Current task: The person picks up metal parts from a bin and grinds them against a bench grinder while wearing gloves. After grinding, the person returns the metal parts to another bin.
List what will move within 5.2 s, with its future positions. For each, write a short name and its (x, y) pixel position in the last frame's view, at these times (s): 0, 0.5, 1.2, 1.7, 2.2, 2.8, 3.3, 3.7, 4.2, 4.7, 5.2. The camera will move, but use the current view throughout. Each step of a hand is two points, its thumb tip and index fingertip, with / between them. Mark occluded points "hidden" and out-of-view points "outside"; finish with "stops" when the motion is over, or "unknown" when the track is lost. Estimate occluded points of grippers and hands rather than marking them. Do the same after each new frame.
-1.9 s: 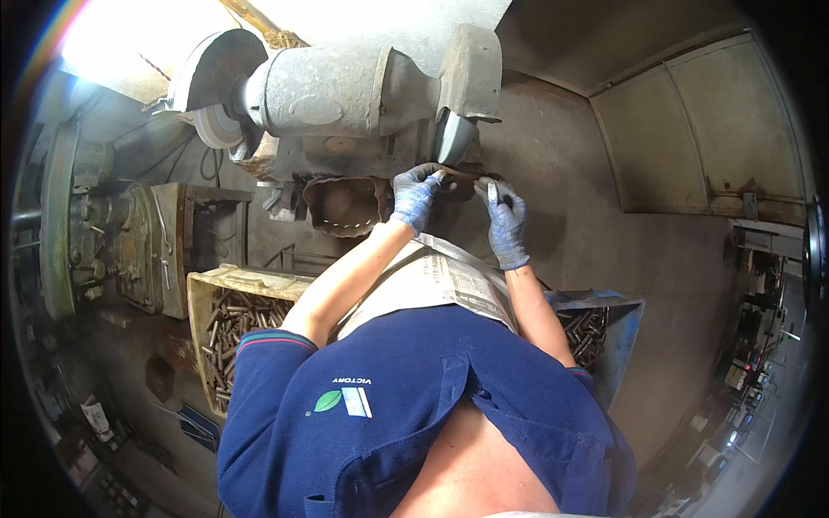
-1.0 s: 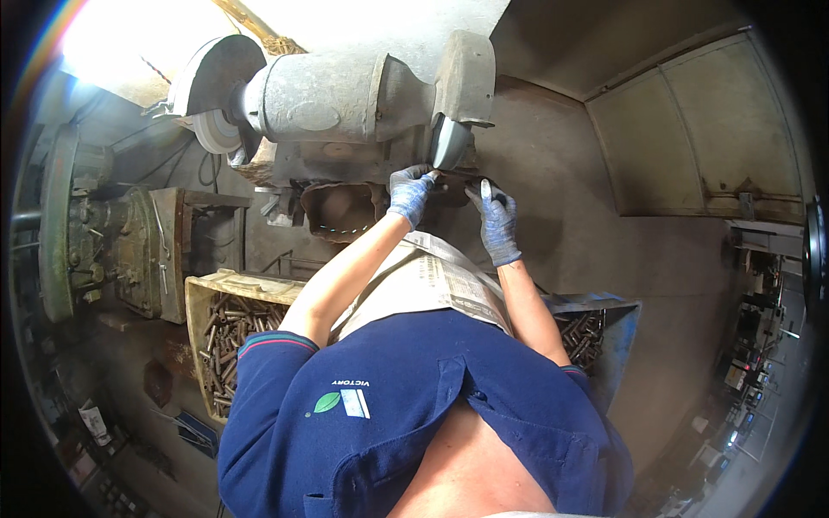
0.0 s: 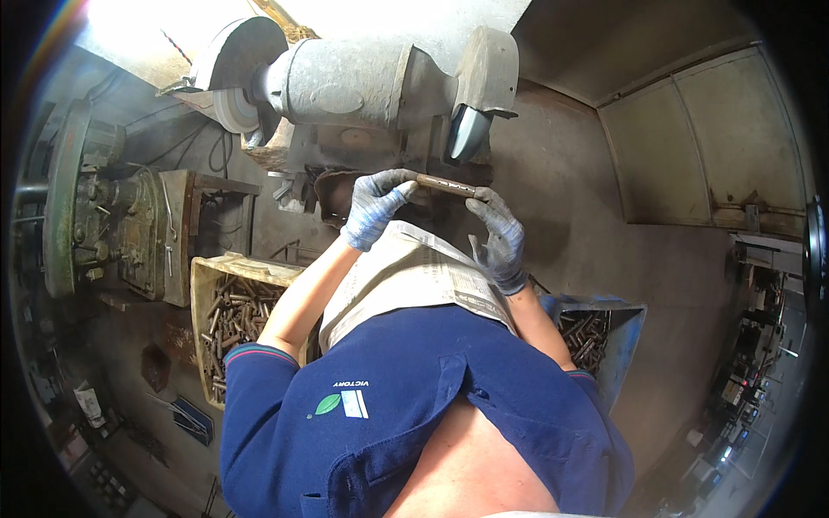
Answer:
perforated metal tube: (444, 185) (457, 180) (464, 169) (459, 168) (443, 163) (489, 210) hidden hidden hidden hidden hidden
left hand: (413, 183)/(418, 177) (432, 178)/(434, 173) (446, 162)/(449, 164) (440, 158)/(443, 162) (422, 155)/(425, 157) (448, 202)/(453, 195) (351, 209)/(358, 207) (221, 316)/(222, 311) (235, 324)/(231, 320) (217, 348)/(213, 342) (236, 329)/(234, 330)
right hand: (465, 233)/(470, 203) (474, 213)/(476, 193) (483, 189)/(481, 181) (483, 184)/(475, 180) (467, 179)/(458, 177) (492, 254)/(506, 231) (565, 305)/(565, 302) (511, 242)/(510, 232) (504, 241)/(500, 231) (501, 238)/(499, 230) (495, 243)/(492, 236)

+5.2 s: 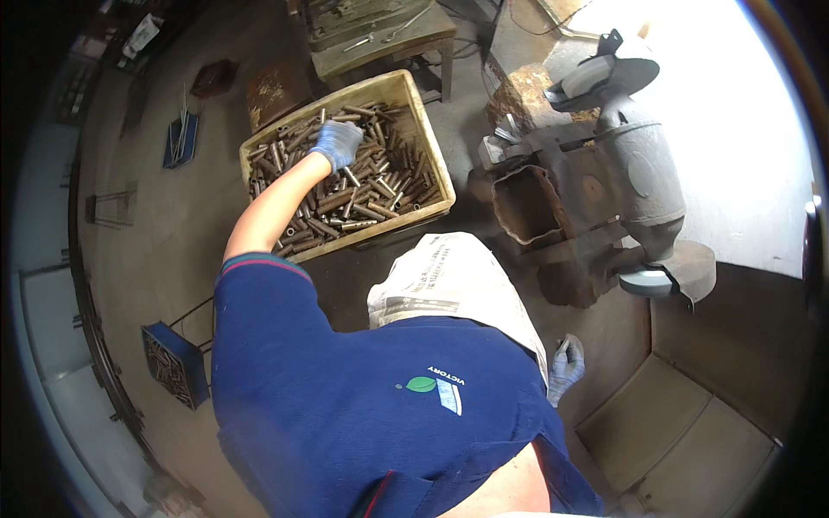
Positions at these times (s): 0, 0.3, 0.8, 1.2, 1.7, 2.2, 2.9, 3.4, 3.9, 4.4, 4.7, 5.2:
perforated metal tube: hidden (474, 154) (590, 273) (600, 292) (610, 290) (609, 294) (605, 284) (599, 264) (606, 276) (615, 296) (617, 297) (610, 289)
left hand: (350, 143)/(347, 141) (461, 134)/(462, 136) (593, 244)/(579, 257) (592, 270)/(595, 269) (607, 271)/(608, 273) (606, 274)/(606, 277) (604, 267)/(602, 271) (595, 248)/(595, 249) (593, 251)/(595, 251) (614, 266)/(608, 271) (616, 271)/(611, 274) (604, 270)/(605, 272)
right hand: (565, 342)/(567, 337) (568, 325)/(573, 317) (583, 299)/(593, 289) (591, 319)/(599, 311) (599, 313)/(607, 308) (604, 313)/(606, 310) (602, 307)/(601, 301) (593, 288)/(596, 281) (592, 306)/(609, 297) (585, 327)/(611, 319) (593, 322)/(613, 315) (615, 323)/(609, 308)

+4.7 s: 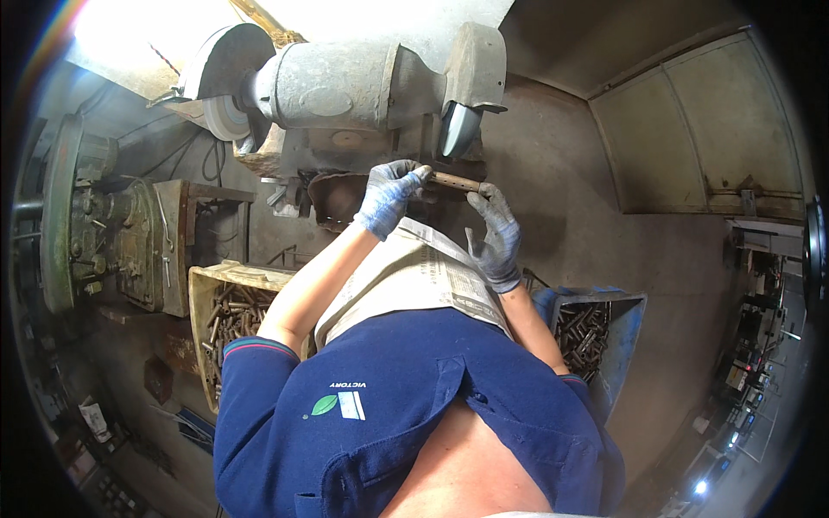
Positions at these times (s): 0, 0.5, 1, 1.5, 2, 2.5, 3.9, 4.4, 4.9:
perforated metal tube: (455, 181) (454, 171) (454, 166) (430, 160) (434, 177) (450, 173) (442, 162) (439, 176) (567, 294)
left hand: (425, 169)/(428, 173) (431, 168)/(435, 167) (435, 161)/(438, 161) (409, 157)/(413, 157) (402, 166)/(408, 170) (426, 171)/(427, 170) (426, 156)/(429, 159) (411, 178)/(413, 170) (448, 226)/(450, 221)
right hand: (463, 226)/(471, 197) (491, 186)/(475, 180) (486, 179)/(472, 182) (462, 173)/(449, 174) (455, 217)/(456, 193) (468, 204)/(468, 189) (466, 179)/(462, 173) (460, 206)/(460, 189) (556, 319)/(571, 310)

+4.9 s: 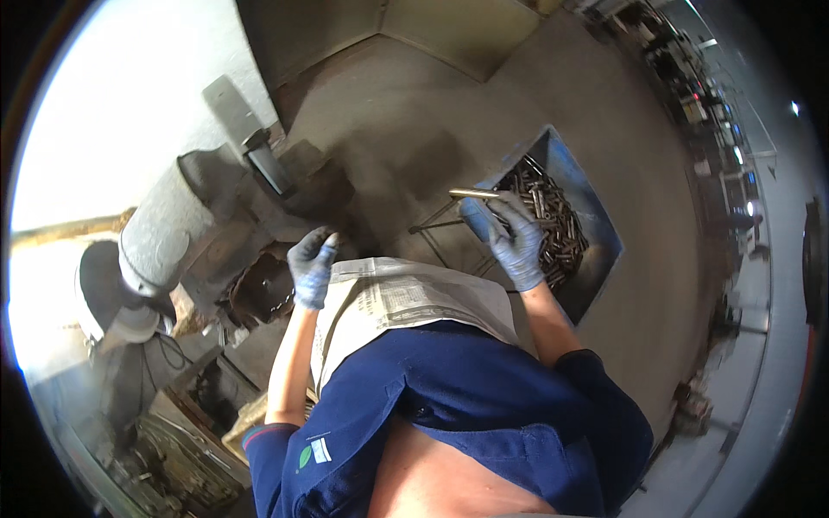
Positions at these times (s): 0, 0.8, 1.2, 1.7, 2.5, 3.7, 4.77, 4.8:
perforated metal tube: hidden hidden (281, 462) (263, 461) (302, 224) (305, 188) (284, 201) (282, 202)
left hand: (337, 237)/(336, 232) (259, 437)/(257, 435) (287, 470)/(280, 470) (270, 474)/(264, 471) (290, 253)/(287, 243) (289, 201)/(291, 197) (272, 212)/(275, 210) (271, 214)/(274, 211)
right hand: (485, 220)/(491, 201) (370, 224)/(366, 226) (359, 221)/(357, 221) (366, 226)/(362, 224) (333, 220)/(323, 220) (331, 185)/(326, 183) (312, 195)/(305, 194) (310, 196)/(303, 194)

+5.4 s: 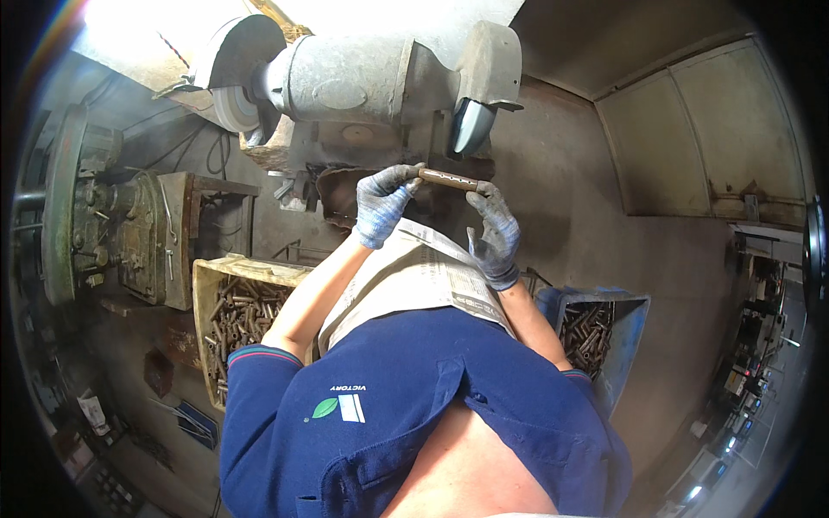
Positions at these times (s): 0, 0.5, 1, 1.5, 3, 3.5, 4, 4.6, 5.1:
perforated metal tube: (448, 179) (457, 169) (450, 158) (433, 165) (441, 156) (451, 159) (467, 191) hidden hidden
left hand: (419, 182)/(421, 172) (435, 167)/(439, 169) (433, 153)/(435, 156) (405, 163)/(408, 162) (421, 154)/(424, 153) (432, 154)/(433, 158) (438, 185)/(441, 177) (426, 211)/(428, 207) (244, 285)/(244, 280)
right hand: (466, 223)/(470, 195) (479, 190)/(476, 179) (479, 173)/(469, 169) (459, 197)/(455, 179) (461, 175)/(460, 170) (473, 176)/(469, 169) (467, 243)/(484, 212) (587, 356)/(596, 351) (505, 238)/(502, 233)

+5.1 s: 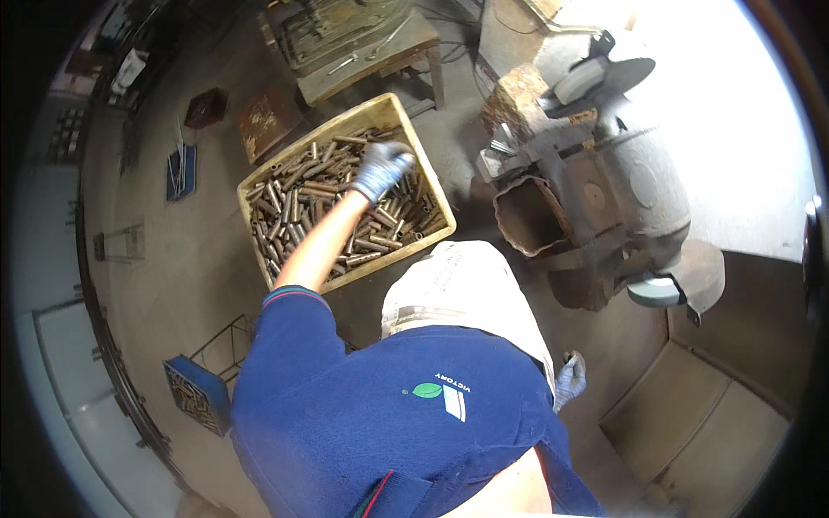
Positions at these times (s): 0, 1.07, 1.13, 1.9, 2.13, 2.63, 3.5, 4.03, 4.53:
perforated metal tube: hidden (550, 223) (561, 241) (611, 313) (613, 308) (619, 304) (614, 297) (611, 271) (619, 303)
left hand: (411, 159)/(413, 155) (530, 218)/(535, 208) (545, 241)/(551, 232) (601, 294)/(604, 291) (607, 288)/(608, 288) (614, 288)/(616, 289) (613, 281)/(613, 281) (605, 253)/(605, 255) (619, 271)/(612, 273)
right hand: (573, 358)/(573, 353) (562, 292)/(579, 276) (559, 282)/(580, 265) (602, 339)/(609, 333) (603, 332)/(612, 328) (613, 325)/(617, 321) (611, 320)/(610, 313) (608, 295)/(607, 287) (597, 331)/(619, 323)

